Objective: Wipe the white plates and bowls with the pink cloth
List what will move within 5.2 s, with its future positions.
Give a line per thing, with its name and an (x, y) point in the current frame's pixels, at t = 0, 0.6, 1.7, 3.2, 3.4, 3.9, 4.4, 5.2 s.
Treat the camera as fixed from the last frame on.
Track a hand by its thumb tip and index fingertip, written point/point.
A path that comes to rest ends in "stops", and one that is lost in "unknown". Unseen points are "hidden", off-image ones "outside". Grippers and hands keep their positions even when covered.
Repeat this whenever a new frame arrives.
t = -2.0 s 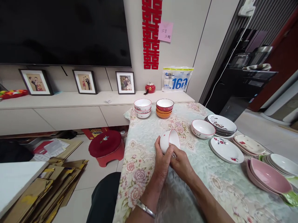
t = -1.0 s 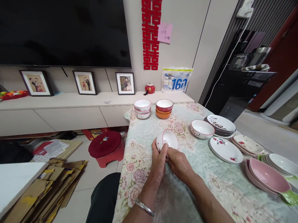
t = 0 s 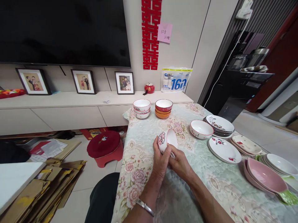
white floral bowl with red rim: (168, 141) (167, 141) (168, 142) (167, 143) (169, 144) (169, 147) (169, 144) (169, 149)
pink cloth: (172, 155) (170, 155) (172, 156) hidden (169, 160) (173, 160) (181, 172) (183, 163)
left hand: (168, 146)/(159, 137) (165, 144)/(158, 137) (168, 145)/(159, 137) (162, 143)/(158, 139) (165, 144)/(160, 138) (169, 146)/(165, 139) (168, 147)/(160, 137) (165, 150)/(159, 138)
right hand: (166, 154)/(161, 149) (165, 155)/(160, 150) (167, 154)/(165, 157) (166, 158)/(159, 160) (169, 155)/(164, 160) (172, 150)/(166, 144) (169, 155)/(168, 160) (182, 142)/(181, 141)

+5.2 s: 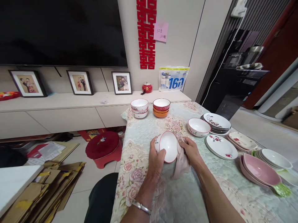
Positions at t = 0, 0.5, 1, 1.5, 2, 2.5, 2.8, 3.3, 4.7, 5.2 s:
white floral bowl with red rim: (167, 147) (173, 153) (173, 147) (174, 155) (176, 150) (176, 159) (178, 152) (177, 157) (173, 151) (172, 151)
pink cloth: (181, 161) (178, 141) (177, 141) (176, 141) (186, 162) (177, 144) (186, 152) (179, 143) (178, 154) (176, 166)
left hand: (163, 148)/(157, 137) (169, 158)/(167, 137) (167, 156)/(158, 139) (165, 157)/(164, 139) (169, 157)/(163, 141) (168, 159)/(170, 142) (175, 159)/(167, 141) (171, 161)/(168, 141) (166, 143)/(165, 140) (171, 147)/(167, 140)

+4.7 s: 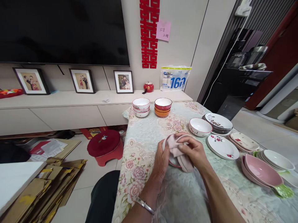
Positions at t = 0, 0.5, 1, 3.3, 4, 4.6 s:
white floral bowl with red rim: (174, 151) (173, 151) (178, 149) (167, 143) stops
pink cloth: (180, 153) (177, 165) (182, 174) (173, 171) stops
left hand: (167, 143)/(167, 139) (172, 146)/(168, 139) (172, 146)/(168, 139) (160, 140)/(156, 137) (161, 140)/(157, 137) (163, 141)/(158, 137)
right hand: (181, 145)/(180, 142) (174, 149)/(173, 153) (171, 153)/(173, 154) (171, 159)/(165, 161) unknown

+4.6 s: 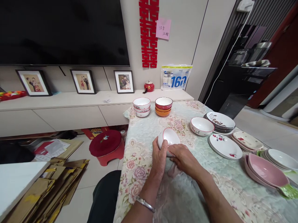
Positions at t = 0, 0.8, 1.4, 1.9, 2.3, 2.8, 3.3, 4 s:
white floral bowl with red rim: (169, 141) (170, 139) (170, 139) (170, 140) (170, 141) (169, 140) (170, 142) (176, 149)
left hand: (164, 141)/(159, 137) (169, 143)/(161, 136) (170, 143)/(160, 136) (166, 141)/(161, 136) (164, 140)/(159, 136) (164, 140)/(158, 137) (161, 140)/(162, 136) (164, 140)/(169, 139)
right hand: (172, 157)/(167, 157) (170, 153)/(167, 153) (170, 153)/(168, 153) (173, 158)/(168, 156) (168, 157)/(164, 155) (167, 157)/(164, 157) (170, 153)/(169, 150) unknown

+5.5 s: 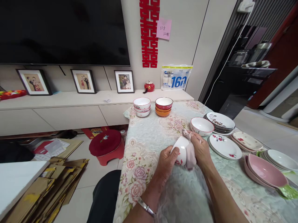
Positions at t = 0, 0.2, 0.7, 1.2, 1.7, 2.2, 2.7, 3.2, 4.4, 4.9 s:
white floral bowl with red rim: (181, 151) (183, 151) (181, 158) (175, 155) (178, 150) (174, 158) (174, 151) (179, 155) (176, 150) (171, 153)
pink cloth: (190, 153) (196, 154) (193, 157) (181, 152) (193, 156) (181, 153) (184, 155) (192, 158) (188, 157) (180, 153)
left hand: (178, 148)/(177, 157) (177, 148)/(175, 158) (177, 148)/(172, 157) (171, 145)/(172, 153) (167, 143)/(168, 147) (170, 145)/(167, 154) (166, 142)/(166, 148) (170, 145)/(166, 153) (165, 142)/(164, 145) (168, 143)/(166, 149)
right hand: (189, 134)/(184, 133) (191, 133)/(187, 136) (190, 138)/(186, 139) (180, 142)/(177, 136) (188, 133)/(184, 137) (180, 147)/(177, 139) (185, 136)/(180, 133) (187, 137)/(184, 135) (186, 134)/(181, 135) (180, 145)/(176, 137)

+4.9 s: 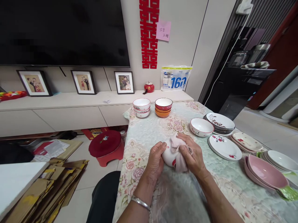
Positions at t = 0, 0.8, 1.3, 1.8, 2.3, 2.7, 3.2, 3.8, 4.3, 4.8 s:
white floral bowl with red rim: (171, 154) (171, 148) (170, 147) (172, 140) (174, 142) (173, 142) (173, 147) (174, 147) (176, 143) (168, 141)
pink cloth: (180, 154) (183, 158) (184, 162) (180, 153) (173, 152) (171, 152) (180, 152) (179, 156) (179, 166) (174, 163)
left hand: (167, 144)/(166, 150) (160, 141)/(161, 141) (157, 140)/(161, 138) (165, 140)/(169, 136) (164, 140)/(167, 140) (166, 142)/(168, 140) (176, 153)/(174, 140) (178, 154)/(175, 142) (177, 151)/(168, 137) unknown
right hand: (180, 146)/(176, 138) (186, 134)/(179, 134) (183, 136)/(178, 133) (184, 139)/(181, 133) (169, 152)/(171, 151) (168, 154)/(171, 155) (182, 143)/(179, 138) (175, 150)/(170, 148) (174, 150)/(168, 143) (174, 157)/(166, 153)

